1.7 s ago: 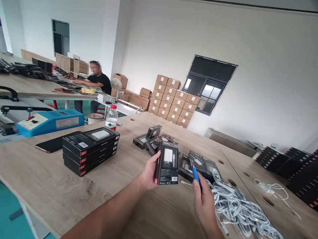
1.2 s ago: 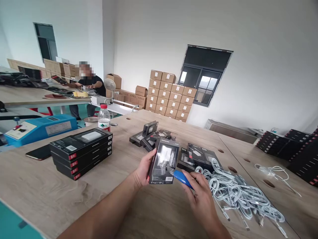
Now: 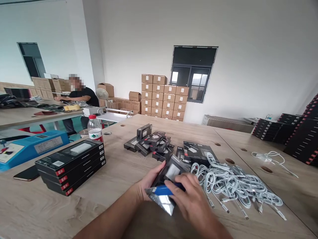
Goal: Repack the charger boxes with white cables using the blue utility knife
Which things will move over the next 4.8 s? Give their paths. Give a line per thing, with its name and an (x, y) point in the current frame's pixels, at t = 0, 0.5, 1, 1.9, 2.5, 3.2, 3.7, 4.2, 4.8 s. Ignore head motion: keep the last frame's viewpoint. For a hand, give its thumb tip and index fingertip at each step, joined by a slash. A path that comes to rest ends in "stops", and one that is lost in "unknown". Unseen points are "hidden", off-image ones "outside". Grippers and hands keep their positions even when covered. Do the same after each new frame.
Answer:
black charger box: (168, 181) (159, 157) (162, 157) (169, 171) (175, 187) (153, 169) (176, 215) (177, 202) (172, 185)
blue utility knife: (163, 190) (179, 176) (179, 171) (179, 173) (186, 171) (186, 204) (196, 217) stops
left hand: (167, 160)/(177, 172) (158, 158)/(159, 147) (167, 165)/(167, 150) (167, 167)/(172, 164) (172, 169)/(181, 185) (147, 150)/(164, 160) (176, 188)/(185, 211) (170, 193)/(186, 195) (175, 170)/(174, 169)
right hand: (174, 190)/(164, 180) (178, 181)/(176, 171) (176, 173)/(175, 172) (178, 178)/(178, 175) (183, 174)/(185, 175) (188, 207)/(190, 201) (190, 175)/(186, 181) unknown

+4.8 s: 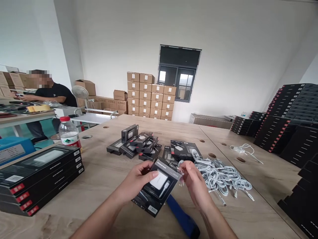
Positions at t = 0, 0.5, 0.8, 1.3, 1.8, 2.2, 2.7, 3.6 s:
black charger box: (157, 187) (156, 194) (153, 189) (149, 193) (148, 189) (145, 198) (145, 170) (140, 170)
clear plastic wrap: (181, 174) (181, 180) (175, 182) (175, 179) (174, 176) (171, 177) (162, 185) (183, 165)
left hand: (160, 172)/(160, 170) (161, 184)/(164, 175) (158, 179)/(161, 168) (157, 181)/(160, 171) (152, 169)/(153, 169) (150, 172)/(155, 169) (140, 155)/(145, 160) (137, 154)/(138, 154)
right hand: (184, 165)/(181, 169) (187, 162)/(189, 171) (174, 181)/(176, 180) (177, 170)/(179, 178) (176, 173)/(176, 174) (174, 181)/(178, 185) (172, 188)/(173, 191) (187, 164)/(184, 168)

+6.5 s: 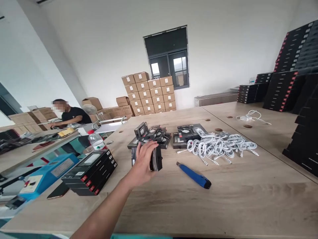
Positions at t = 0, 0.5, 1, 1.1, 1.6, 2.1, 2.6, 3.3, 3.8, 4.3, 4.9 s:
black charger box: (148, 158) (144, 161) (153, 165) (153, 165) (156, 165) (154, 163) (154, 161) (134, 167) stops
clear plastic tray with white charger: hidden hidden hidden hidden hidden hidden hidden (176, 159) (164, 148) (165, 148) (167, 153)
coiled white cable: hidden hidden hidden hidden hidden hidden hidden (171, 164) (164, 157) (171, 156) (180, 150)
left hand: (155, 167)/(159, 145) (161, 168)/(157, 147) (169, 171)/(168, 151) (171, 172)/(169, 151) (174, 171)/(174, 153) (171, 171)/(167, 149) (169, 167)/(165, 146) (156, 148)/(160, 145) (165, 150)/(165, 147) (164, 151)/(163, 147) (165, 156)/(167, 147)

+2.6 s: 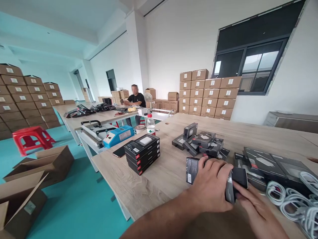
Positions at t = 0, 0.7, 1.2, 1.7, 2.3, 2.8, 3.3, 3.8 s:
black charger box: (214, 178) (185, 169) stops
clear plastic tray with white charger: hidden (248, 194) (231, 167) (233, 168) (241, 179) (239, 183) (237, 183) (247, 194)
coiled white cable: hidden (239, 198) (231, 180) (248, 189) (282, 195) (278, 210) outside outside
left hand: (232, 199)/(233, 165) (221, 162)/(221, 158) (235, 172)/(233, 166) (233, 173)/(227, 164) (237, 183)/(241, 169) (235, 193)/(245, 174) (231, 184)/(236, 172) (245, 194)/(242, 178)
right hand: (240, 190)/(230, 183) (280, 179)/(273, 178) (238, 192)/(231, 192) (242, 189)/(248, 188) (260, 186)/(254, 175) (251, 189)/(242, 170) outside unknown

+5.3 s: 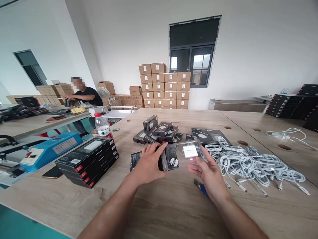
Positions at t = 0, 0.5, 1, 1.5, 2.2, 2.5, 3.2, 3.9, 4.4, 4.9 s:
black charger box: (152, 160) (156, 160) (164, 163) (170, 164) (180, 165) (182, 168) (184, 168) (188, 164) (79, 137) (82, 147)
blue utility knife: (203, 189) (203, 189) (203, 189) (203, 189) (203, 189) (203, 189) (203, 189) (203, 189) (211, 195) (217, 198)
clear plastic tray with white charger: (183, 154) (184, 154) (188, 157) (191, 152) (178, 165) (181, 168) (181, 169) (185, 160) (79, 134) (87, 145)
left hand: (165, 170)/(168, 142) (166, 173)/(171, 143) (174, 177)/(176, 144) unknown
right hand: (195, 155)/(200, 146) (195, 155)/(200, 145) (194, 159)/(190, 151) (207, 151)/(202, 144) (193, 162)/(190, 155) (193, 162)/(193, 154) (194, 158)/(189, 157) unknown

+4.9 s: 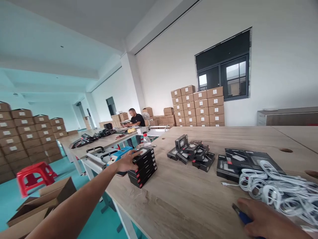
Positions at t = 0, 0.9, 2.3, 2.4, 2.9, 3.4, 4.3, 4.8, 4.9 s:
blue utility knife: (247, 220) (255, 212) (259, 182) (260, 175) (279, 175) (254, 173) (204, 170) (206, 171) (208, 171)
black charger box: (238, 159) (238, 159) (219, 157) (217, 157) (231, 155) (227, 169) (190, 160) (199, 167) (199, 167)
coiled white cable: hidden hidden hidden (223, 168) (225, 191) (225, 191) (225, 191) hidden hidden
left hand: (134, 169)/(139, 152) (237, 154)/(223, 158) unknown
right hand: (247, 225)/(233, 200) (246, 232)/(231, 196) (252, 179)/(240, 172) (271, 173)/(256, 166) (277, 169)/(272, 164) (251, 173)/(253, 170) (227, 168)/(226, 169) (219, 187)/(214, 178) (218, 186)/(213, 177)

